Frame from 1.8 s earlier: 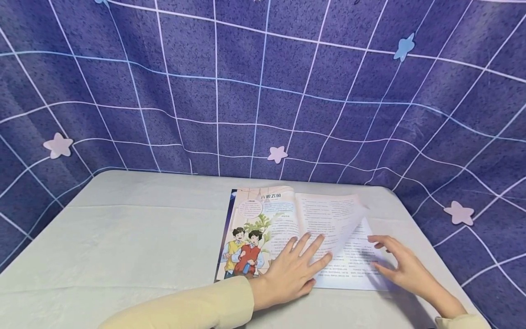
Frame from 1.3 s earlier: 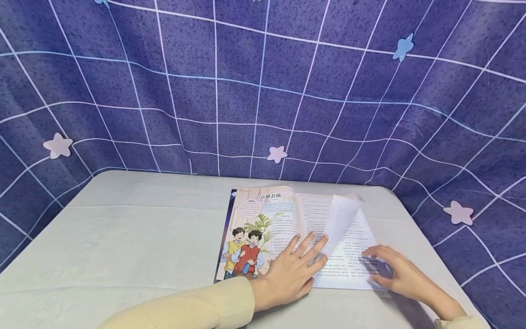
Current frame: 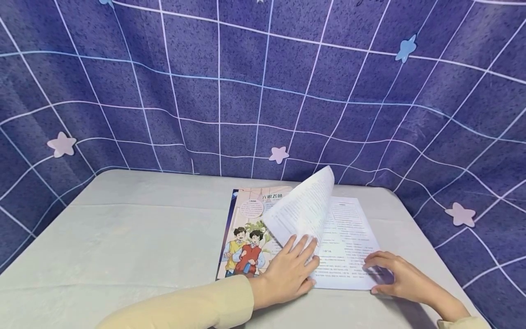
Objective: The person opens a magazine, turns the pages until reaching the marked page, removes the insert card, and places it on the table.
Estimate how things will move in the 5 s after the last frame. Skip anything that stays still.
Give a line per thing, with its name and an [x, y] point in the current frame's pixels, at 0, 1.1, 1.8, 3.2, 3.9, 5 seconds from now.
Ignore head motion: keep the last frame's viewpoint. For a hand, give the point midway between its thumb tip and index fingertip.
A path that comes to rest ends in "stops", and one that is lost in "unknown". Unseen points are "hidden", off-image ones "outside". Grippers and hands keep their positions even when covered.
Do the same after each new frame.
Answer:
right hand: [363, 280] [367, 282] [366, 280] [368, 279] [367, 267] [366, 255]

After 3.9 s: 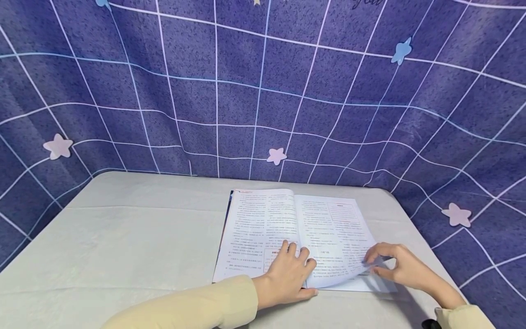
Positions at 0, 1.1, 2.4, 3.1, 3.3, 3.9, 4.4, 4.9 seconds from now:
left hand: [309, 277] [310, 274] [309, 269] [310, 264] [311, 261] [314, 262] [313, 265] [312, 268]
right hand: [365, 268] [364, 256] [368, 240] [357, 255] [355, 259] [354, 269] [353, 273] [354, 278]

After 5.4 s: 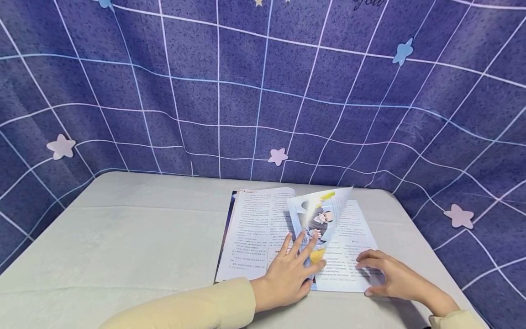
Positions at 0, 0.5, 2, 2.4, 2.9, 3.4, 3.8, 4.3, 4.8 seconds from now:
right hand: [355, 282] [355, 281] [361, 276] [362, 274] [362, 271] [360, 266] [360, 262] [361, 259] [361, 249]

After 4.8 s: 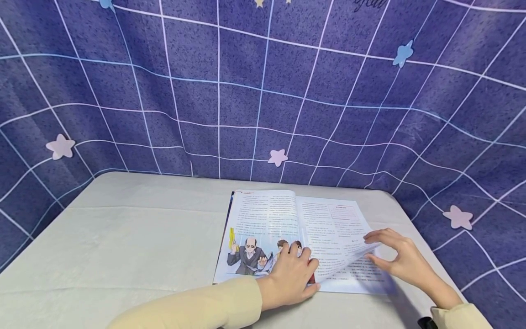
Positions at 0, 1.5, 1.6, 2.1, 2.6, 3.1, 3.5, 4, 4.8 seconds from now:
left hand: [309, 274] [314, 264] [315, 263] [316, 264] [315, 265] [314, 267] [313, 269] [312, 270] [308, 271]
right hand: [361, 250] [363, 243] [362, 246] [357, 258] [356, 267] [355, 275] [355, 278] stops

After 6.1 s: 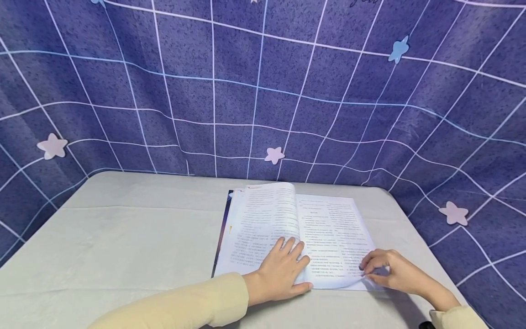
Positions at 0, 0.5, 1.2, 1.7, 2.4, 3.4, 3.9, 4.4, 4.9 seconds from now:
left hand: [304, 272] [304, 273] [307, 273] [309, 274] [308, 271] [308, 265] stops
right hand: [361, 279] [360, 272] [361, 262] [360, 257] [360, 250] [366, 236] [359, 244] [354, 256] [352, 264]

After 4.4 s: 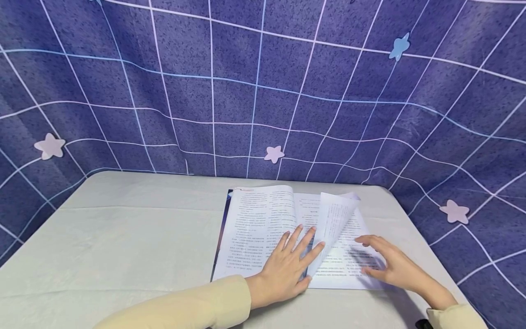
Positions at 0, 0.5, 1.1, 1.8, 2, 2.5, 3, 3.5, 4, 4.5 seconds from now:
left hand: [312, 260] [311, 263] [311, 265] [307, 264] [306, 264] [308, 264] [307, 264] [307, 266] stops
right hand: [354, 256] [352, 264] [351, 275] [352, 278] [353, 277] [355, 275] [359, 274] [359, 276] [358, 274] [361, 267]

